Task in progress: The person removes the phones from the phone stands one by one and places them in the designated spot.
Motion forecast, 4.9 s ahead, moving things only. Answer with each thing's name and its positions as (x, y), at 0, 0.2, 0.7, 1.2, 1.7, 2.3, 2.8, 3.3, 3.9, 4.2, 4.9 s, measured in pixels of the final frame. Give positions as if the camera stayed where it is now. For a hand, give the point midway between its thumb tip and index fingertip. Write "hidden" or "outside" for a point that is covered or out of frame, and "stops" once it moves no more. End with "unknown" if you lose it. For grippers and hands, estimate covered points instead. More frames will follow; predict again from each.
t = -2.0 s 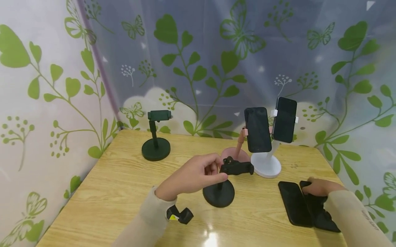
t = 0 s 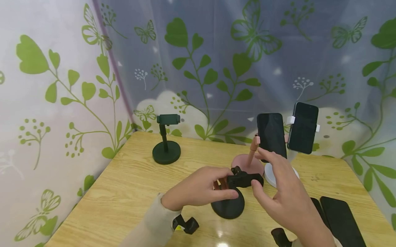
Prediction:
black phone stand: (232, 191) (232, 193) (232, 194) (229, 197) (209, 183) (205, 161) (200, 151) (207, 147) (209, 146) (211, 146) (206, 137)
left hand: (234, 186) (233, 185) (232, 186) (230, 182) (218, 163) (194, 135) (192, 132) (189, 132) (193, 135) (195, 134) (203, 139)
right hand: (252, 162) (253, 162) (268, 156) (269, 156) (272, 154) (273, 154) (275, 152) stops

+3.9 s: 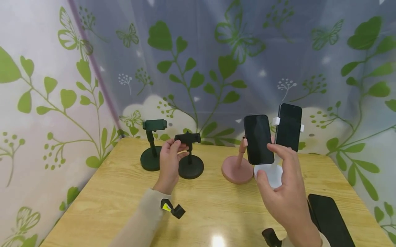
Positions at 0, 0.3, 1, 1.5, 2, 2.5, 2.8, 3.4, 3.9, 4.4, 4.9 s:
black phone stand: (190, 155) (192, 155) (182, 148) stops
pink phone stand: (240, 158) (240, 158) (240, 158) (240, 158) (240, 158) (237, 159) (234, 161) (228, 165) (211, 182) (200, 199) (200, 202)
black smartphone: (259, 139) (259, 139) (259, 139) (259, 139) (259, 139) (253, 140) (247, 140) (240, 140) (220, 154) (206, 173) (215, 187)
left hand: (181, 139) (182, 139) (190, 144) (199, 152) (201, 155) (200, 155) (201, 158) (199, 158) (199, 165) (192, 174) (199, 183)
right hand: (261, 156) (260, 157) (262, 154) (263, 152) (256, 156) (254, 151) (248, 150) (243, 152) (230, 166) (222, 185) (232, 202)

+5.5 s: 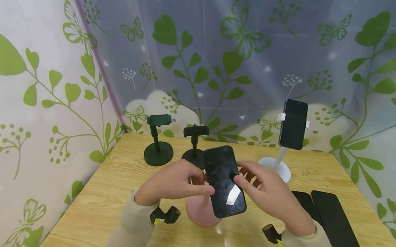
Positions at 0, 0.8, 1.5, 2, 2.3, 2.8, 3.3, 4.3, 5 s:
left hand: (206, 188) (205, 188) (206, 187) (207, 183) (207, 183) (211, 184) (216, 197) (217, 195) (213, 179)
right hand: (232, 169) (231, 173) (237, 182) (238, 183) (235, 183) (237, 181) (231, 194) stops

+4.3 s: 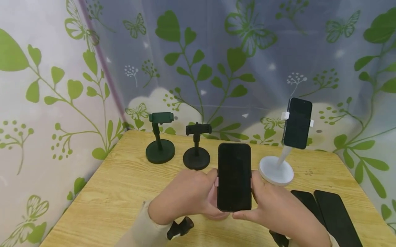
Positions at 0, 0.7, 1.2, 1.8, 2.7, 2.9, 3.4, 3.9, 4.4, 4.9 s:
left hand: (220, 194) (215, 178) (214, 178) (217, 178) stops
right hand: (235, 192) (236, 194) (243, 179) (244, 177) (244, 183) (245, 181) (242, 178) (243, 148) (223, 148) (221, 152)

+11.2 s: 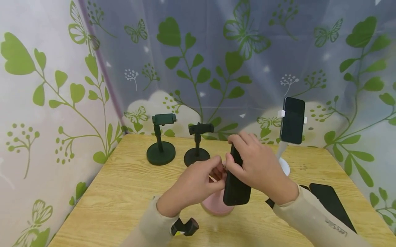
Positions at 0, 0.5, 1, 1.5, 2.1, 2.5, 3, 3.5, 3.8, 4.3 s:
pink phone stand: (219, 194) (222, 191) (224, 188) stops
black smartphone: (239, 174) (243, 173) (259, 178) (276, 200) (279, 201) (279, 201) (279, 206) stops
right hand: (228, 147) (237, 147) (259, 156) (271, 182) (269, 180) (263, 178) (260, 185) stops

